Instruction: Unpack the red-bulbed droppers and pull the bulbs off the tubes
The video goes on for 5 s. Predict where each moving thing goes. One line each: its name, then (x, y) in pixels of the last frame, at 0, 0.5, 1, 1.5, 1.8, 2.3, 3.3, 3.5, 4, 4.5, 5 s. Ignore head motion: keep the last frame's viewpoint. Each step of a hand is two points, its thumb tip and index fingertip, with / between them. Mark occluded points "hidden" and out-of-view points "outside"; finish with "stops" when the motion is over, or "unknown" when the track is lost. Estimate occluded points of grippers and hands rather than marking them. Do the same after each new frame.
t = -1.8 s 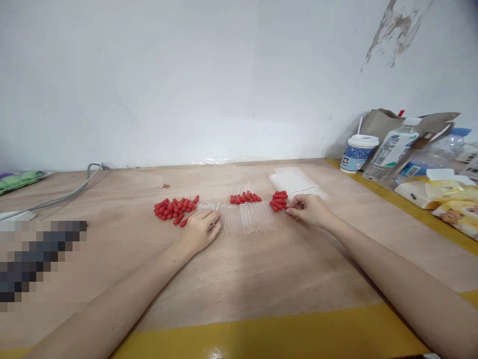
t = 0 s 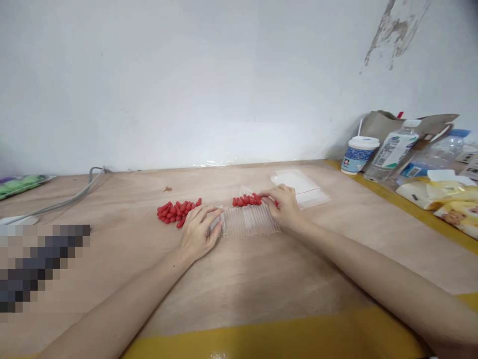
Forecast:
red rubber bulb: (264, 195) (254, 233) (250, 229) (250, 231) (250, 233) (250, 236) (253, 239) (255, 239) (284, 198) (300, 203) (294, 207)
clear dropper tube: (250, 192) (238, 233) (241, 230) (243, 233) (244, 235) (244, 236) (243, 239) (244, 239) (231, 218) (226, 209) (228, 217)
left hand: (219, 221)/(224, 211) (232, 233)/(238, 228) (235, 232)/(238, 232) (238, 235)/(245, 229) (238, 237)/(245, 233) (238, 239)/(244, 235) (235, 241)/(241, 243) (235, 242)/(240, 243) (219, 223)/(224, 219) (218, 218)/(226, 213) (226, 224)/(234, 218)
right hand: (264, 197)/(256, 197) (266, 228)/(259, 231) (247, 236)/(243, 224) (251, 234)/(244, 232) (252, 237)/(246, 234) (248, 242)/(244, 231) (255, 238)/(248, 234) (257, 238)/(249, 234) (289, 200)/(285, 191) (301, 205)/(297, 206) (297, 207)/(295, 208)

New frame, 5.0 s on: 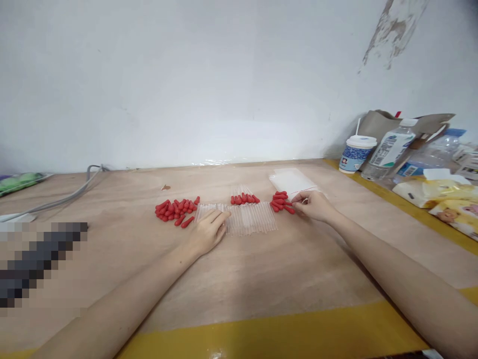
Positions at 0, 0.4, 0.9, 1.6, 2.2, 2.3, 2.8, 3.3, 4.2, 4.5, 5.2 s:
red rubber bulb: hidden hidden hidden (247, 199) (256, 222) (254, 225) (249, 226) (248, 230) (254, 230) (279, 207) (290, 198)
clear dropper tube: hidden hidden hidden (243, 191) (240, 222) (240, 226) (240, 227) (241, 230) (242, 230) (223, 214) (233, 212)
left hand: (223, 222)/(232, 216) (233, 228)/(235, 217) (236, 234)/(236, 216) (235, 234)/(235, 217) (234, 229)/(241, 215) (234, 231)/(242, 223) (236, 232)/(241, 227) (236, 233)/(240, 232) (234, 235)/(239, 233) (215, 221)/(218, 218) (223, 223)/(236, 214)
right hand: (295, 206)/(293, 206) (292, 203)/(292, 206) (277, 199)/(275, 201) (244, 197)/(245, 199) (272, 221)/(260, 221) (271, 222)/(258, 222) (246, 230)/(243, 223) (248, 234)/(243, 229) (258, 230)/(249, 231) (278, 208)/(273, 205) (298, 198)/(294, 197)

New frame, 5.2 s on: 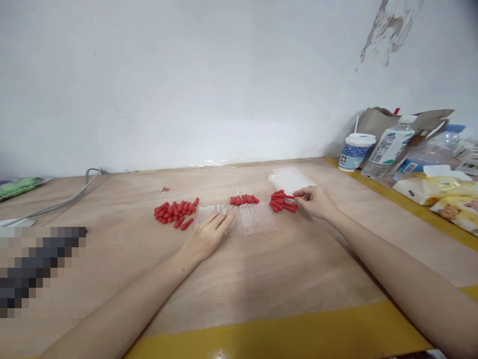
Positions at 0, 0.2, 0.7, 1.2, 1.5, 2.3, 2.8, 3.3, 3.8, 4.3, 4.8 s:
red rubber bulb: hidden hidden hidden (246, 199) (241, 200) (253, 222) (247, 231) (250, 233) (260, 229) (305, 185) (292, 196)
clear dropper tube: hidden hidden hidden hidden hidden (239, 226) (240, 231) (242, 233) (243, 230) (229, 205) (233, 213)
left hand: (222, 224)/(236, 215) (228, 227)/(238, 213) (234, 230)/(234, 215) (227, 223)/(228, 208) (227, 224)/(229, 209) (233, 231)/(239, 222) (236, 235)/(240, 231) (236, 236)/(240, 235) (229, 234)/(233, 232) (216, 217)/(226, 205) (227, 225)/(238, 212)
right hand: (297, 198)/(293, 197) (297, 200)/(294, 198) (299, 187)/(298, 187) (238, 197)/(245, 200) (233, 199)/(243, 201) (259, 222)/(258, 220) (246, 233)/(244, 230) (253, 232)/(246, 232) (265, 225)/(259, 226) (299, 185)/(302, 184) (295, 195)/(296, 194)

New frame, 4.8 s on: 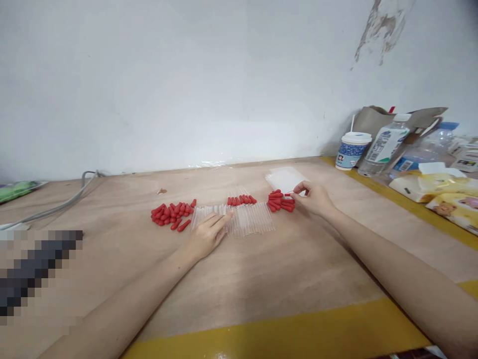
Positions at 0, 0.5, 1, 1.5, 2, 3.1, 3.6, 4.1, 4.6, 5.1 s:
red rubber bulb: hidden hidden (249, 199) (248, 190) (250, 222) (248, 234) (273, 205) (296, 185) (289, 197) (291, 198)
clear dropper tube: hidden hidden hidden (240, 186) (236, 225) (239, 236) (220, 216) (219, 208) (233, 216) hidden
left hand: (225, 226)/(235, 212) (229, 227)/(232, 214) (222, 222)/(226, 209) (224, 223)/(227, 210) (231, 232)/(239, 220) (232, 239)/(236, 239) (212, 224)/(217, 221) (217, 216)/(224, 208) (226, 222)/(235, 219) (243, 240)/(237, 216)
right hand: (293, 194)/(294, 193) (295, 190)/(291, 189) (246, 197)/(253, 200) (249, 190)/(250, 194) (259, 221)/(255, 221) (249, 234)/(245, 232) (274, 208)/(269, 204) (297, 189)/(296, 186) (291, 196)/(292, 195) (292, 191)/(295, 195)

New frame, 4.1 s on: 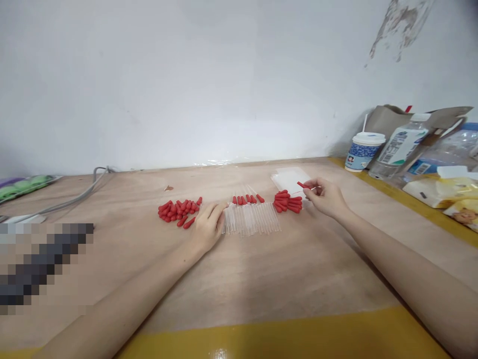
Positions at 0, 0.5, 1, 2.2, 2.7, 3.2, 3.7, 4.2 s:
red rubber bulb: (304, 185) (296, 197) (298, 199) hidden hidden hidden hidden hidden
clear dropper tube: (225, 206) (238, 215) hidden hidden hidden hidden hidden hidden
red rubber bulb: (260, 198) (260, 198) (260, 198) (259, 199) (267, 217) (254, 229) (257, 231) (262, 230)
clear dropper tube: (253, 190) (253, 190) (253, 190) (254, 192) (252, 218) (248, 230) stops
left hand: (223, 214)/(230, 207) (232, 221)/(241, 218) (248, 239)/(243, 216) (234, 216)/(232, 202) (243, 226)/(252, 213) (247, 231)/(248, 228) (244, 234)/(248, 233) (236, 232)/(241, 230)
right hand: (305, 190)/(303, 186) (298, 196)/(299, 196) (299, 192)/(302, 196) (258, 193)/(261, 195) (266, 217)/(260, 211) (253, 229)/(253, 227) (259, 228)/(255, 227) (265, 226)/(264, 225)

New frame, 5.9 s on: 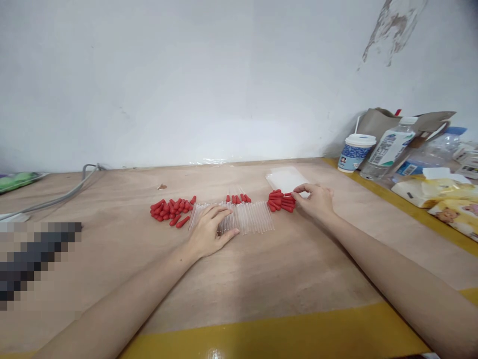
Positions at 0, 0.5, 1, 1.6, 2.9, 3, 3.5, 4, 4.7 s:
red rubber bulb: hidden hidden (250, 196) (251, 193) (248, 227) (248, 228) (261, 218) (302, 183) (288, 203)
clear dropper tube: hidden hidden hidden (240, 189) (241, 228) (241, 228) (238, 222) (231, 201) (239, 217)
left hand: (237, 230)/(234, 212) (238, 233)/(234, 212) (240, 235)/(235, 212) (237, 228)/(232, 200) (236, 229)/(239, 231) (236, 230)/(238, 231) (229, 227)/(232, 226) (219, 213)/(231, 202) (241, 231)/(244, 216)
right hand: (294, 192)/(295, 193) (301, 183)/(300, 185) (251, 192)/(255, 199) (253, 192)/(254, 195) (249, 229)/(244, 227) (250, 229)/(245, 227) (261, 219)/(258, 218) (302, 185)/(300, 178) (293, 203)/(294, 203)

